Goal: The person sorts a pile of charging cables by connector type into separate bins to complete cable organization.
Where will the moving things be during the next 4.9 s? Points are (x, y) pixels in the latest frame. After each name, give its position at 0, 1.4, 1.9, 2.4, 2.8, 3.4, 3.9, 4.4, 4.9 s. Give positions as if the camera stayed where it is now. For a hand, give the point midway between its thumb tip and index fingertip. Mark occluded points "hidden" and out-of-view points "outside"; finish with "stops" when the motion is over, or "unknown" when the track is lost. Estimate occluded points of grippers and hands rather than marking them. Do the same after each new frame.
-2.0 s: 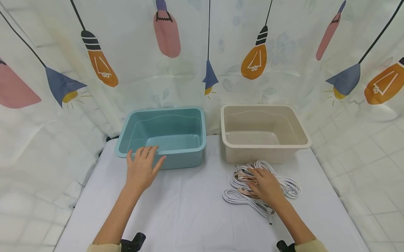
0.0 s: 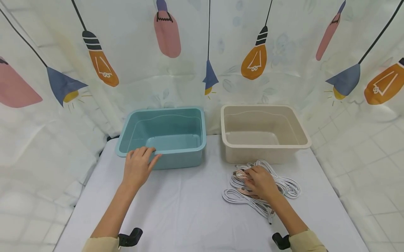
small coiled pink charging cable: (244, 175) (230, 157) (224, 151) (217, 143) (209, 138) (200, 131) (193, 123) (188, 119) (184, 116)
right hand: (240, 178) (230, 160) (222, 153) (216, 145) (207, 140) (199, 133) (192, 126) (186, 121) (180, 118)

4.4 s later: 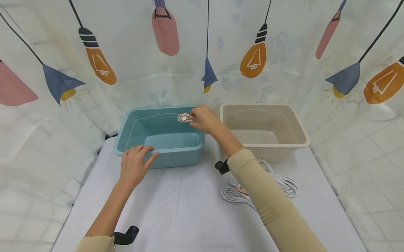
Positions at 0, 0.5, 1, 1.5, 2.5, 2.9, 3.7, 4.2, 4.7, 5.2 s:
small coiled pink charging cable: (186, 118) (182, 115) (189, 141) stops
right hand: (184, 120) (179, 117) (177, 112) (185, 114) (206, 127) (214, 134) (229, 151) (241, 164) (252, 176) (258, 184)

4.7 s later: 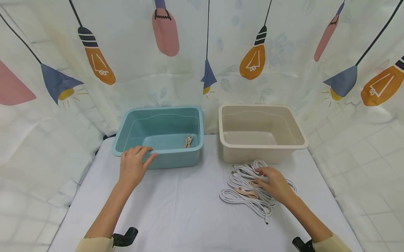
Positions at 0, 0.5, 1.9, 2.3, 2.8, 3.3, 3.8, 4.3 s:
small coiled pink charging cable: (256, 183) (256, 183) (259, 184) (256, 181) (248, 173) (237, 163) (226, 151) (217, 140)
right hand: (251, 177) (256, 185) (256, 187) (254, 184) (246, 175) (234, 165) (223, 153) (214, 141)

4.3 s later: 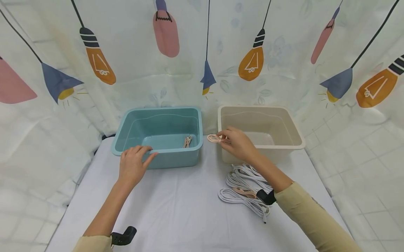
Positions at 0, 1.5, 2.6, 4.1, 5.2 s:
small coiled pink charging cable: (217, 139) (189, 119) (178, 111) hidden hidden
right hand: (213, 140) (184, 120) (172, 111) (182, 119) (206, 139)

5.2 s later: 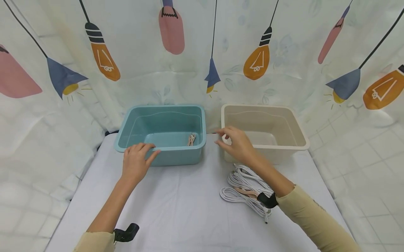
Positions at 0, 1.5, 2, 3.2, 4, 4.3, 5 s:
small coiled pink charging cable: (247, 192) (247, 192) (245, 191) (246, 192) (245, 180) (242, 175) (235, 157)
right hand: (210, 138) (234, 184) (237, 191) (238, 194) (240, 181) (237, 175) (232, 158)

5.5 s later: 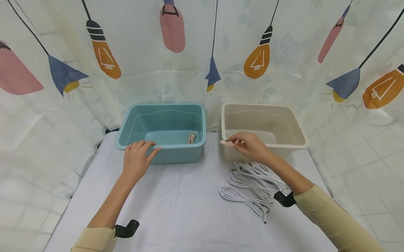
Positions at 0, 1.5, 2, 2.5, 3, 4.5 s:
small coiled pink charging cable: (230, 143) (195, 116) (188, 112) (184, 108) (185, 135) (185, 135)
left hand: (149, 149) (150, 149) (150, 149) (150, 149) (149, 149) (173, 140)
right hand: (225, 144) (190, 116) (183, 111) (179, 107) (179, 106) (210, 123)

